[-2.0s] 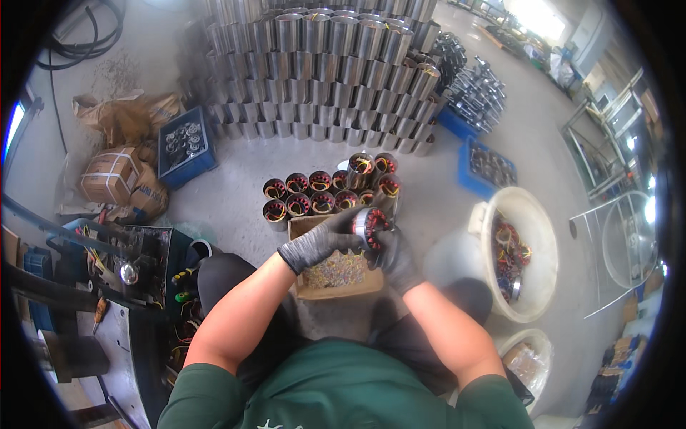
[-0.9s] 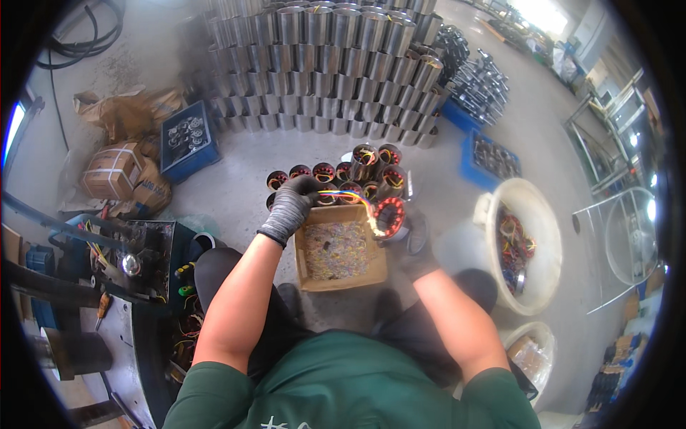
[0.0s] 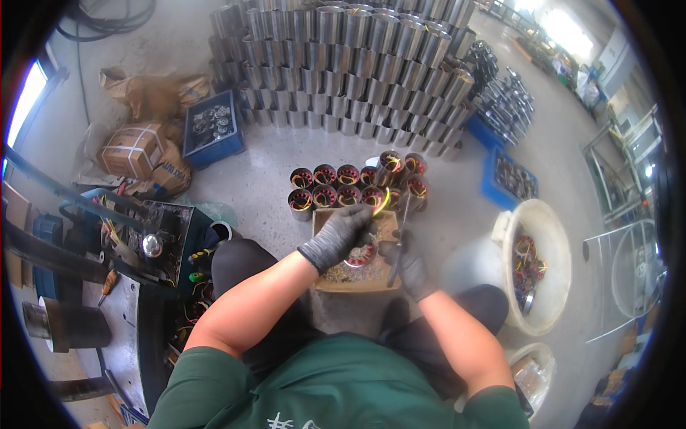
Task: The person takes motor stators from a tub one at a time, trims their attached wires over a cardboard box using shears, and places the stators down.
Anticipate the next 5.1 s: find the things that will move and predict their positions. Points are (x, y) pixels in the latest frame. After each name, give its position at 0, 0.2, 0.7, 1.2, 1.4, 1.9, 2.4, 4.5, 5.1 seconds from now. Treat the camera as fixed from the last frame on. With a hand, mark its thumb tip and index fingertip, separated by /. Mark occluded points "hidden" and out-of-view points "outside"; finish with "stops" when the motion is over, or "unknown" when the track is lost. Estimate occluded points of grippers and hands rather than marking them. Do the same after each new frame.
metal shears: (402, 236) (405, 235) (416, 220) (392, 240) (391, 244) (385, 254) (387, 246) (429, 221) (509, 170)
red motor stator with colored wires: (360, 252) (347, 239) (359, 256) (347, 241) (344, 244) (346, 253) (343, 249) (198, 303) (232, 332)
left hand: (371, 213)/(376, 215) (370, 222)/(372, 226) (375, 240)/(372, 240) (365, 215)/(364, 216) (363, 221)/(364, 221) (366, 238)/(365, 236) (359, 231)/(358, 228) (207, 299)/(208, 300) (253, 336)/(247, 324)
right hand: (382, 246)/(390, 227) (391, 242)/(392, 232) (398, 230)/(408, 215) (379, 258)/(380, 240) (384, 255)/(384, 241) (380, 263)/(375, 264) (382, 262)/(379, 247) (418, 228)/(413, 232) (505, 176)/(494, 171)

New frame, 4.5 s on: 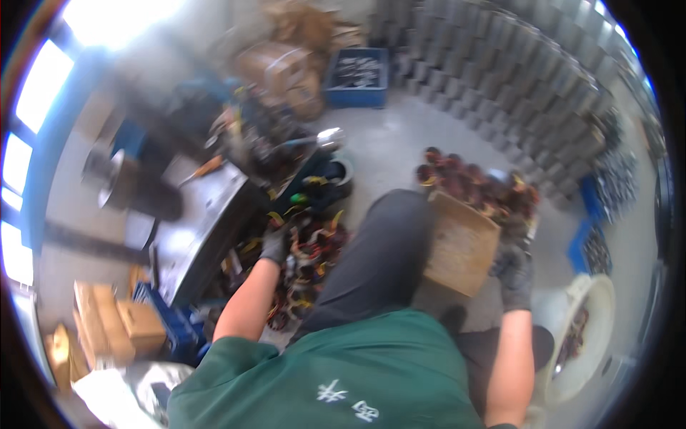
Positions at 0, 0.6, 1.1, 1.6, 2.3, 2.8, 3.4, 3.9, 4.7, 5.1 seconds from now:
metal shears: (526, 243) (600, 232) (616, 311) (589, 333) (577, 331) (617, 243) (510, 233) (501, 239) (529, 232) (514, 230)
red motor stator with colored wires: (278, 226) (298, 266) hidden hidden hidden hidden hidden hidden hidden hidden
red motor stator with colored wires: hidden hidden hidden hidden hidden (594, 245) (486, 232) (482, 240) (505, 241) (494, 243)
left hand: (288, 227)/(288, 228) (317, 278)/(317, 264) (329, 267)/(331, 258) (338, 243)/(339, 236) (350, 211)/(349, 204) (492, 168)/(498, 155) (473, 239)/(481, 219) (479, 227)/(483, 222) (493, 232)/(498, 222) (492, 239)/(496, 226)
right hand: (515, 246)/(509, 247) (595, 236)/(589, 228) (606, 310)/(613, 304) (582, 339)/(586, 336) (575, 334)/(577, 334) (610, 255)/(602, 245) (510, 220)/(496, 217) (497, 223)/(498, 217) (529, 233)/(508, 229) (509, 240)/(492, 233)

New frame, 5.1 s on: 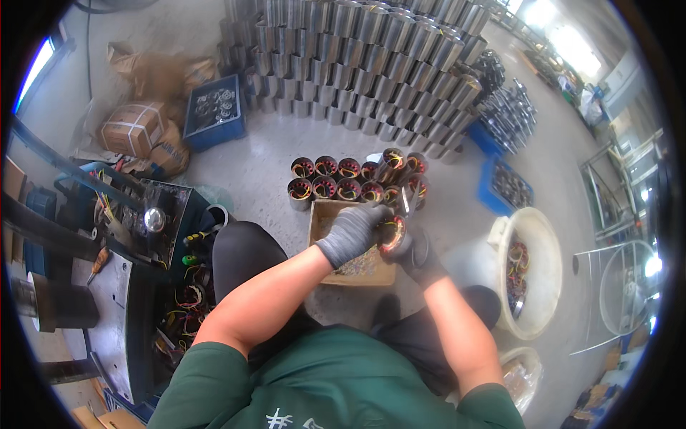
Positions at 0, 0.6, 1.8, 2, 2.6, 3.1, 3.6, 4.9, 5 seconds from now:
metal shears: (407, 213) (422, 213) (427, 213) (425, 212) (424, 212) (421, 211) (417, 213) (386, 244) (386, 245)
red motor stator with colored wires: (391, 234) (402, 225) (399, 222) (396, 223) (395, 224) (396, 224) (397, 226) (349, 239) (344, 242)
left hand: (388, 230)/(388, 216) (375, 210)/(372, 206) (389, 213)/(389, 225) (388, 213)/(390, 219) (363, 189)/(371, 201) (379, 201)/(383, 196) (373, 198)/(372, 200) (355, 224)/(356, 220) (354, 224)/(354, 221)
right hand: (404, 226)/(386, 224) (421, 210)/(404, 205) (416, 215)/(404, 207) (415, 219)/(402, 209) (413, 215)/(395, 200) (414, 214)/(397, 210) (420, 212)/(395, 213) (384, 252)/(378, 252) (382, 259)/(376, 255)

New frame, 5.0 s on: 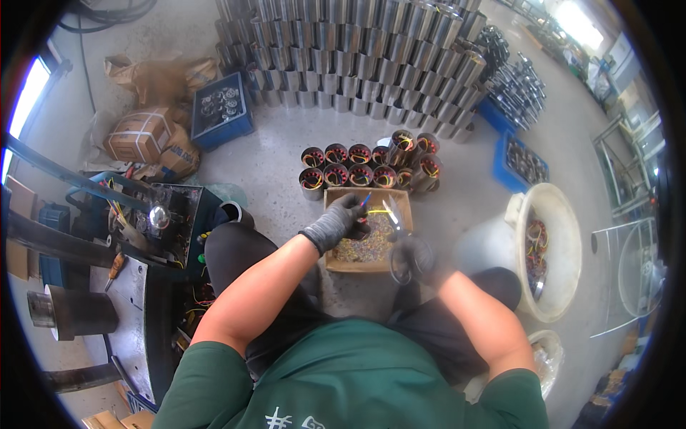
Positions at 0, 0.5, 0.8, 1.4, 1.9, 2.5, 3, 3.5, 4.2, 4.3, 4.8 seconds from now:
metal shears: (400, 228) (399, 233) (392, 235) (388, 243) (384, 240) (375, 240) (386, 223) (399, 208) (409, 203) (418, 198) (552, 207)
red motor stator with colored wires: (358, 227) (361, 233) (351, 228) (356, 230) (360, 238) (352, 243) (347, 229) (237, 174) hidden hidden hidden
left hand: (366, 208)/(367, 206) (365, 207)/(363, 208) (369, 213)/(367, 215) (365, 210)/(364, 213) (368, 219)/(366, 218) (363, 226)/(362, 223) (349, 198)/(349, 200) (205, 166)/(211, 163) (219, 291)/(230, 291) (219, 301)/(231, 302) (221, 298)/(219, 294)
right hand: (397, 242)/(391, 239) (396, 244)/(390, 240) (383, 248)/(381, 237) (382, 247)/(381, 254) (380, 244)/(377, 246) (367, 256)/(363, 250) (369, 226)/(370, 234) (388, 203)/(389, 205) (403, 204)/(397, 208) (413, 195)/(404, 199) (543, 212)/(547, 199)

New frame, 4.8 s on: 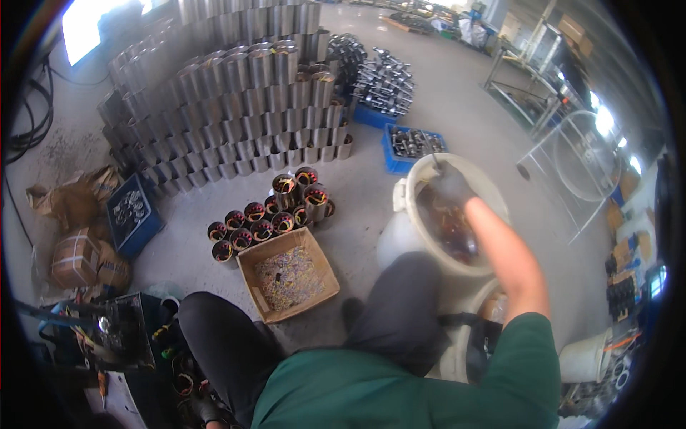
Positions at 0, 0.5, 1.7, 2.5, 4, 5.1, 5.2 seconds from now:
metal shears: (441, 172) hidden (318, 234) (327, 230) (284, 267) (294, 266) (295, 266)
red motor stator with colored wires: hidden hidden (305, 259) (302, 253) (254, 281) (263, 284) (264, 283)
left hand: (203, 387)/(200, 384) (211, 410)/(201, 402) (299, 251)/(295, 231) (276, 244)/(274, 242) (254, 255)/(257, 255) (270, 263)/(272, 268) (269, 262)/(272, 268)
right hand: (434, 181)/(433, 168) (423, 199)/(419, 192) (304, 245)/(305, 225) (307, 236)/(311, 228) (283, 272)/(283, 275) (293, 276)/(293, 271) (293, 275)/(293, 275)

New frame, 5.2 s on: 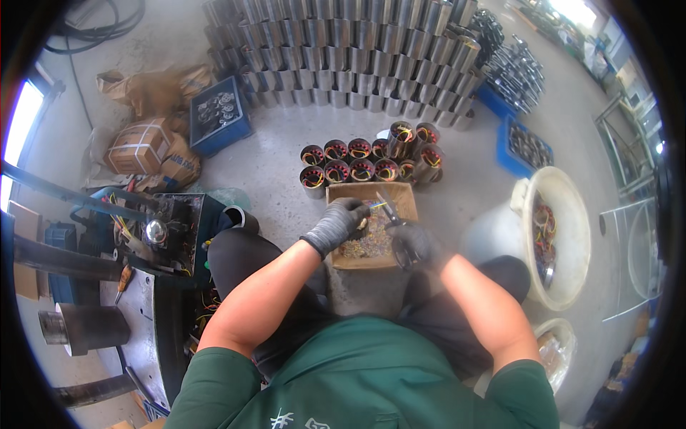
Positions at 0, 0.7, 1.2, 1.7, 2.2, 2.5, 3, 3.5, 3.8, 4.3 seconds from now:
metal shears: (396, 221) (387, 224) (421, 189) (545, 214) (533, 222) (540, 227) (551, 171) (428, 193) (428, 194) (421, 198)
red motor stator with colored wires: (355, 225) (348, 231) (350, 211) (225, 201) hidden hidden hidden hidden hidden hidden
red motor stator with colored wires: hidden hidden hidden hidden hidden hidden (531, 172) (406, 208) (390, 194) (398, 201)
left hand: (370, 206)/(369, 212) (364, 216)/(364, 213) (344, 180)/(347, 181) (208, 196)/(209, 190) (205, 318)/(201, 309) (217, 317)/(212, 311) (264, 235)/(264, 213) (394, 203)/(394, 182) (382, 190)/(387, 174) (399, 206)/(397, 179)
right hand: (391, 230)/(389, 229) (382, 230)/(380, 237) (412, 197)/(411, 195) (548, 209)/(545, 211) (528, 231)/(538, 224) (531, 238)/(537, 228) (547, 165)/(542, 158) (409, 197)/(411, 187) (408, 185)/(414, 170) (402, 188)/(400, 182)

